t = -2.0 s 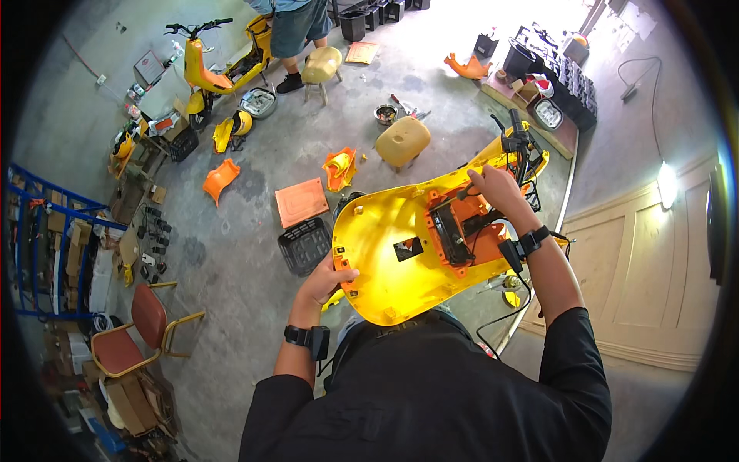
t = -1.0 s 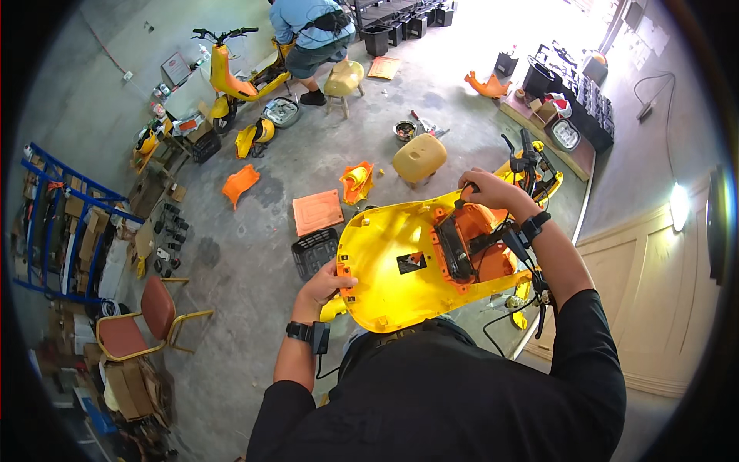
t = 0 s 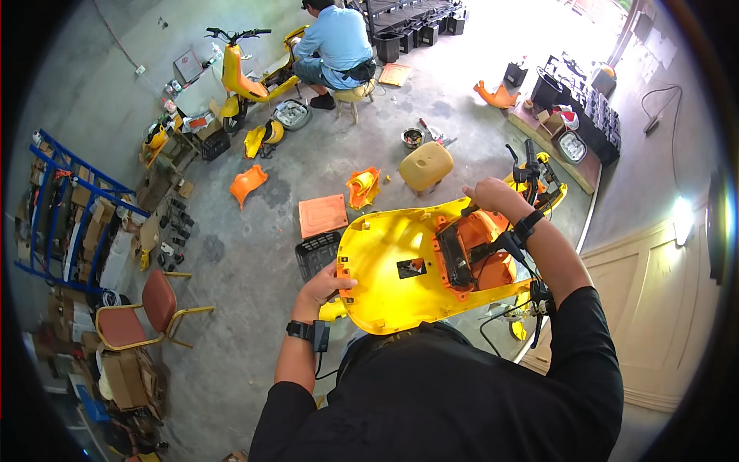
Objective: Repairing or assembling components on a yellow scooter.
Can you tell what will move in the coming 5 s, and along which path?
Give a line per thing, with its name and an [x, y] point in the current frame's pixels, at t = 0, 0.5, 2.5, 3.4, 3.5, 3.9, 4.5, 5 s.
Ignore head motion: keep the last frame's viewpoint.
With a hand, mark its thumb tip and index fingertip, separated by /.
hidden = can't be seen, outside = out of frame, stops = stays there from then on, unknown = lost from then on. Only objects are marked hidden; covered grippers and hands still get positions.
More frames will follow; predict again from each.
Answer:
small black screwdriver: [470, 209] [453, 208] [458, 209] [459, 209] [456, 209] [457, 212] [449, 217] [458, 216]
left hand: [356, 284]/[361, 261] [355, 286]/[361, 263] [355, 282]/[361, 262] [352, 280]/[360, 262] [352, 280]/[359, 262] [352, 279]/[358, 262] [344, 252]/[342, 245] [386, 211]/[382, 200]
right hand: [468, 196]/[475, 195] [456, 200]/[452, 196] [453, 186]/[464, 197] [459, 200]/[461, 195] [459, 199]/[456, 196] [459, 203]/[457, 198] [452, 215]/[447, 207] [462, 204]/[455, 192]

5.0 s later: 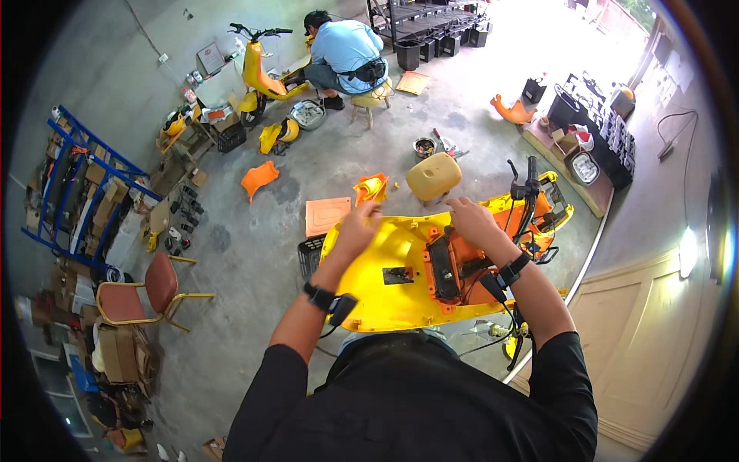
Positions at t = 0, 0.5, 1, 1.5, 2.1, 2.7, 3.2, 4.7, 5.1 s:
left hand: [377, 218]/[375, 206] [436, 251]/[440, 248] [432, 245]/[437, 246] [430, 247]/[434, 247] [432, 246]/[436, 248] [434, 235]/[434, 240] [432, 236]/[436, 243] unknown
right hand: [455, 218]/[449, 204] [452, 228]/[447, 207] [452, 224]/[449, 212] [458, 218]/[463, 210] [455, 217]/[459, 206] [450, 216]/[452, 194] [449, 221]/[452, 209] [453, 224]/[454, 210] [448, 221]/[440, 194]

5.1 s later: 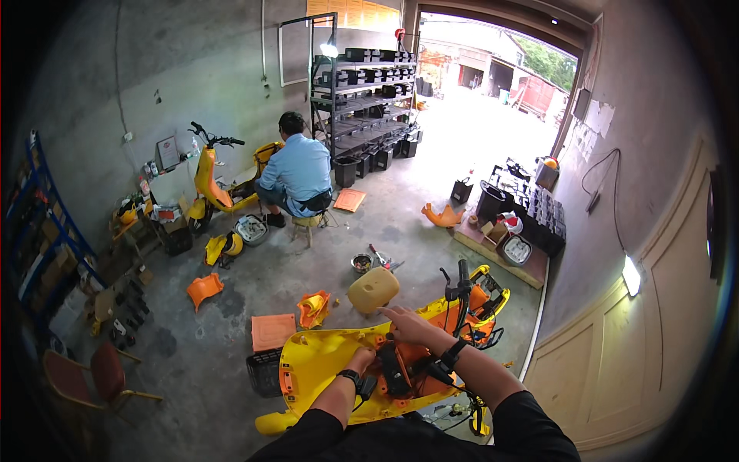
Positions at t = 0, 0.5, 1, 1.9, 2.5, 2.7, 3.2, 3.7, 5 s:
right hand: [392, 329]/[382, 308] [393, 329]/[393, 315] [389, 327]/[386, 316] [397, 331]/[392, 316] [394, 330]/[392, 315] [393, 327]/[390, 310] [391, 327]/[388, 313] [398, 326]/[395, 314] [405, 328]/[403, 319]

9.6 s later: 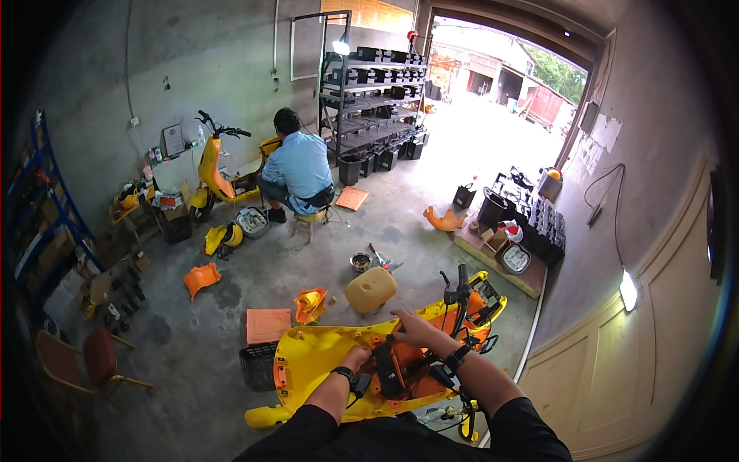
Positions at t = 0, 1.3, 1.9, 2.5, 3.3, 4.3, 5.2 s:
small black screwdriver: [391, 337] [390, 336] [388, 337] [391, 336] [389, 336] [393, 337] [407, 332]
right hand: [393, 328]/[394, 315] [389, 329]/[392, 314] [388, 330]/[386, 313] [395, 331]/[391, 312] [388, 332]/[394, 316] [398, 330]/[402, 322] [401, 321]/[419, 321]

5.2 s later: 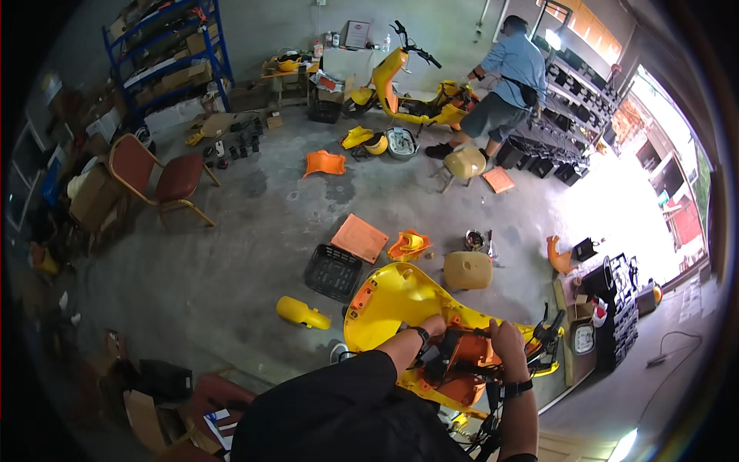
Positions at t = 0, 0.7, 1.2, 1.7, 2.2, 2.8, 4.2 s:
small black screwdriver: [487, 334] [476, 331] [480, 328] [481, 328] [478, 330] stops
right hand: [492, 321]/[502, 332] [483, 330]/[493, 311] [483, 326]/[492, 314] [487, 320]/[498, 322] [485, 329]/[497, 314] [487, 326]/[494, 315] [478, 321]/[489, 312]

